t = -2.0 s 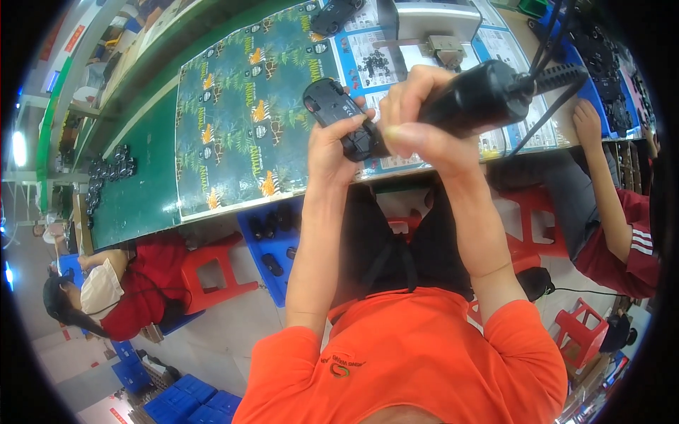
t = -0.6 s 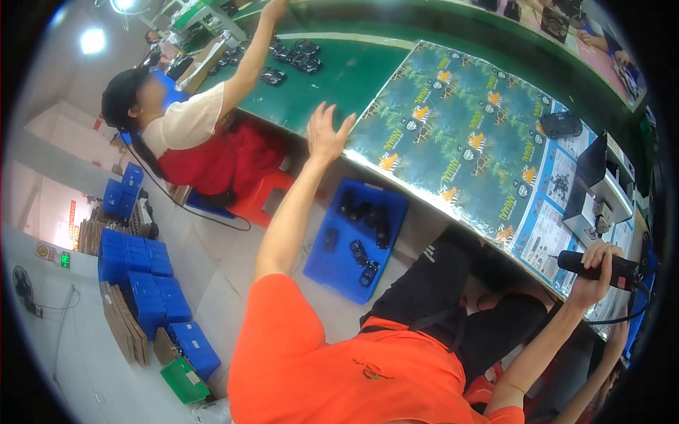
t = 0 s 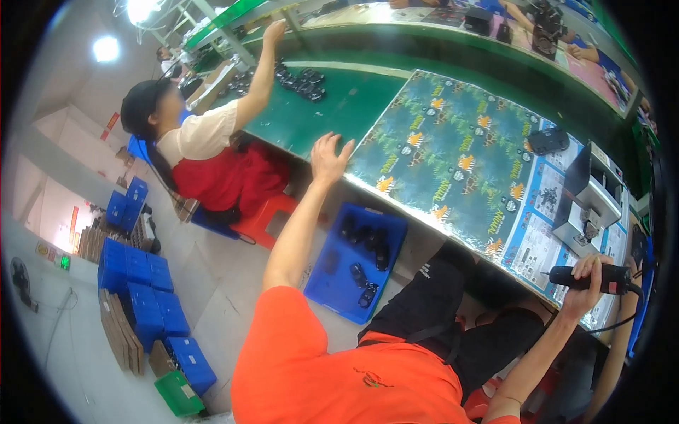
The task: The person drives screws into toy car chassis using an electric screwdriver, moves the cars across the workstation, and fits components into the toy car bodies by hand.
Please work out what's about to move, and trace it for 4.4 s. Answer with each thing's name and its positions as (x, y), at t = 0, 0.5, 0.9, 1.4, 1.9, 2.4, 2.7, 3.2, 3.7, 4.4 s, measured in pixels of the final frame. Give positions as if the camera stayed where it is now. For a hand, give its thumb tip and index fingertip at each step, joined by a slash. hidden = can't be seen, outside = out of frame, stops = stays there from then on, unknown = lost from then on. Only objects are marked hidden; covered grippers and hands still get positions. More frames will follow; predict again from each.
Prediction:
black electric screwdriver: (590, 278) (595, 296) (606, 342) (610, 343) (611, 341) (639, 243) (632, 239) (620, 245) (597, 229) (589, 246)
black toy car: hidden hidden hidden (639, 251) (644, 256) (516, 236) (515, 239) (517, 239) (515, 241) (519, 248)
left hand: (349, 146)/(336, 137) (350, 145)/(339, 136) (495, 153)/(501, 129) (641, 241)/(636, 223) (638, 256)/(641, 227) (518, 225)/(522, 208) (518, 235)/(522, 215) (524, 239)/(528, 219) (523, 244)/(528, 224) (528, 249)/(532, 233)
right hand: (594, 263)/(595, 263) (594, 278)/(597, 278) (603, 322)/(605, 323) (597, 344)/(606, 333) (596, 339)/(603, 330) (641, 217)/(643, 211) (628, 211)/(626, 215) (632, 227)/(627, 218) (585, 206)/(585, 209) (599, 236)/(596, 237)

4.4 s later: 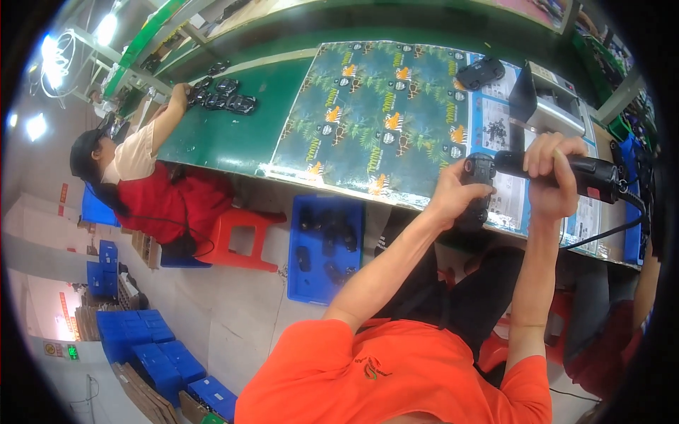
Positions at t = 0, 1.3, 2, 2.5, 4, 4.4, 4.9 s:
black electric screwdriver: (557, 172) (587, 181) (554, 201) (546, 208) (532, 210) (541, 213) (543, 218)
black toy car: (241, 104) (241, 104) (241, 104) (241, 104) (241, 104) (227, 106) (215, 139)
black toy car: (475, 191) (464, 172) (463, 173) (463, 171) (287, 122) stops
left hand: (487, 188)/(486, 170) (468, 173)/(466, 148) (469, 172)/(470, 151) (470, 172)/(471, 150) (292, 106)/(271, 86) (274, 104)/(252, 94) (263, 127)/(242, 123)
right hand: (566, 158)/(562, 160) (603, 167)/(591, 162) (539, 199)/(539, 193) (520, 210)/(529, 204) (542, 202)/(536, 198) (547, 205)/(544, 202) (548, 213)/(548, 210)

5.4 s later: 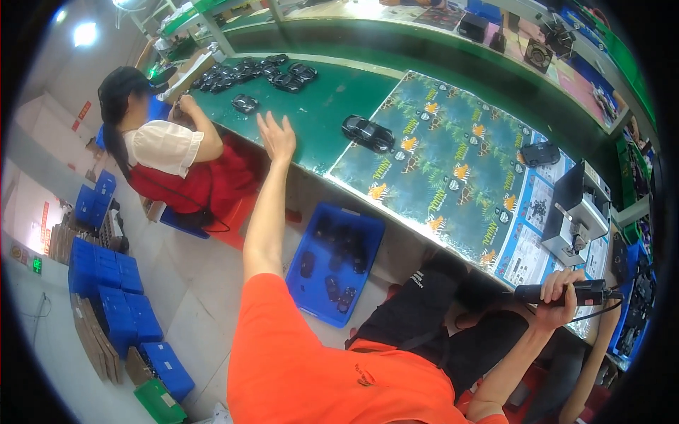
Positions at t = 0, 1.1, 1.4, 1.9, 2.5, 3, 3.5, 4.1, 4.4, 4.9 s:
black electric screwdriver: (562, 293) (571, 296) (572, 293) (575, 287) (573, 289) (573, 289) (574, 288) (574, 293) stops
black toy car: (368, 134) (308, 121) (312, 129) stops
left hand: (287, 118)/(267, 111) (324, 125)/(309, 111) (326, 125)/(312, 118) stops
right hand: (570, 285)/(568, 284) (573, 286)/(573, 287) (576, 275)/(577, 277) (573, 269)/(577, 272) (572, 269)/(576, 271) (571, 270)/(576, 272) (571, 269)/(575, 271) (571, 271)/(576, 274) stops

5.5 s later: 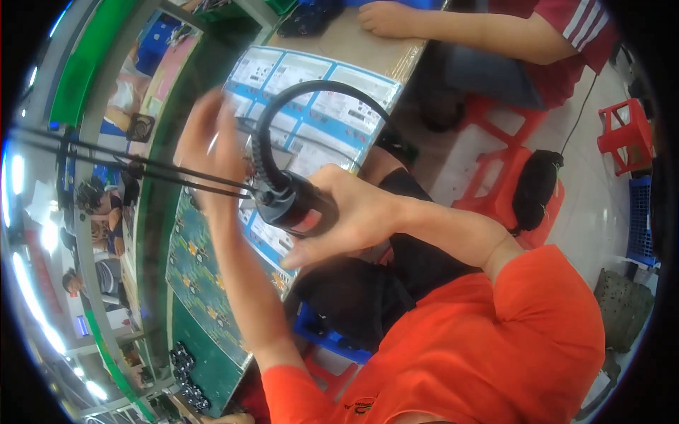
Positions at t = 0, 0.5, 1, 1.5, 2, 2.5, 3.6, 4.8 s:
black electric screwdriver: (295, 206) (304, 170) (280, 153) (205, 205) (201, 206) (194, 233) (192, 165) (226, 260)
black toy car: (294, 23) (287, 25) (131, 191) (261, 260) (260, 259) (268, 254) (251, 257) (257, 250)
left hand: (224, 116)/(215, 102) (300, 21)/(272, 38) (102, 170)/(107, 152) (259, 252)/(247, 236) (264, 249)/(251, 232) (272, 246)/(256, 227) (250, 250)/(242, 235) (262, 241)/(245, 230)
right hand: (295, 267)/(300, 239) (322, 198)/(319, 181) (241, 115)/(251, 124) (154, 189)/(168, 188) (153, 198)/(166, 196) (168, 243)/(179, 239) (151, 163)/(160, 155) (217, 267)/(220, 261)

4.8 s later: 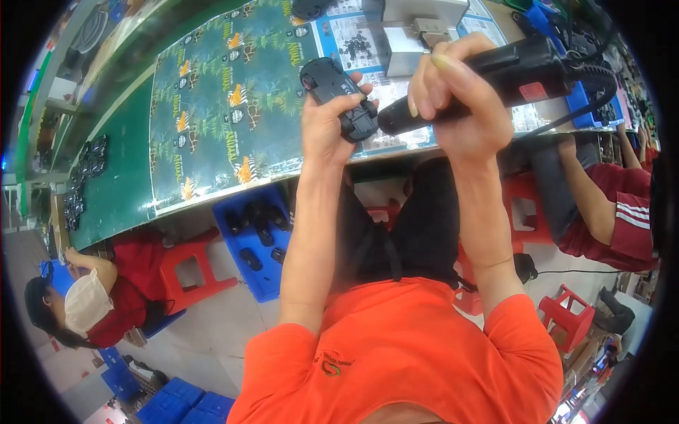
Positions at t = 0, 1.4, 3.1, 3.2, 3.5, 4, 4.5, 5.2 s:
black electric screwdriver: (477, 85) (476, 90) (541, 136) (544, 137) (541, 139) (582, 144) (517, 14) (496, 26)
black toy car: (338, 100) (265, 111) hidden hidden hidden hidden hidden hidden
black toy car: hidden hidden (534, 24) (534, 24) (503, 14) (555, 14) (331, 108) (355, 110)
left hand: (356, 98)/(339, 72) (273, 144)/(258, 89) (536, 13)/(523, 1) (531, 15)/(515, 1) (516, 24)/(483, 3) outside (335, 90)/(330, 69) (373, 107)/(364, 78)
right hand: (446, 71)/(433, 70) (512, 57)/(493, 54) (532, 160)/(530, 141) (535, 159)/(532, 139) (542, 150)/(539, 135) (556, 139)/(560, 134) outside outside

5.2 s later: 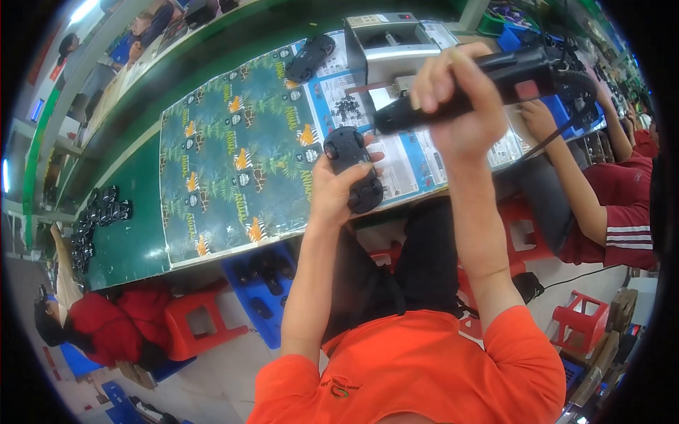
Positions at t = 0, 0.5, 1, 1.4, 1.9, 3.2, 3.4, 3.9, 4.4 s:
black electric screwdriver: (467, 90) (446, 97) (440, 104) (449, 116) (493, 64) (452, 144) (453, 139) (464, 158) (458, 141)
black toy car: (353, 170) (356, 172) (357, 175) (358, 177) (338, 169) (342, 165) (344, 162) (339, 161) (148, 230)
left hand: (368, 166)/(359, 138) (372, 170)/(366, 142) (373, 172)/(369, 145) (375, 174)/(371, 149) (346, 165)/(335, 137) (353, 162)/(344, 141) (354, 158)/(347, 138) (356, 186)/(337, 146) (183, 225)/(147, 220)
right hand: (462, 64)/(449, 60) (414, 85)/(415, 82) (394, 105)/(408, 103) (397, 113)/(414, 112) (459, 33)/(466, 40) (415, 162)/(425, 157) (423, 157)/(428, 153) (480, 149)/(465, 143) (460, 124)/(454, 125)

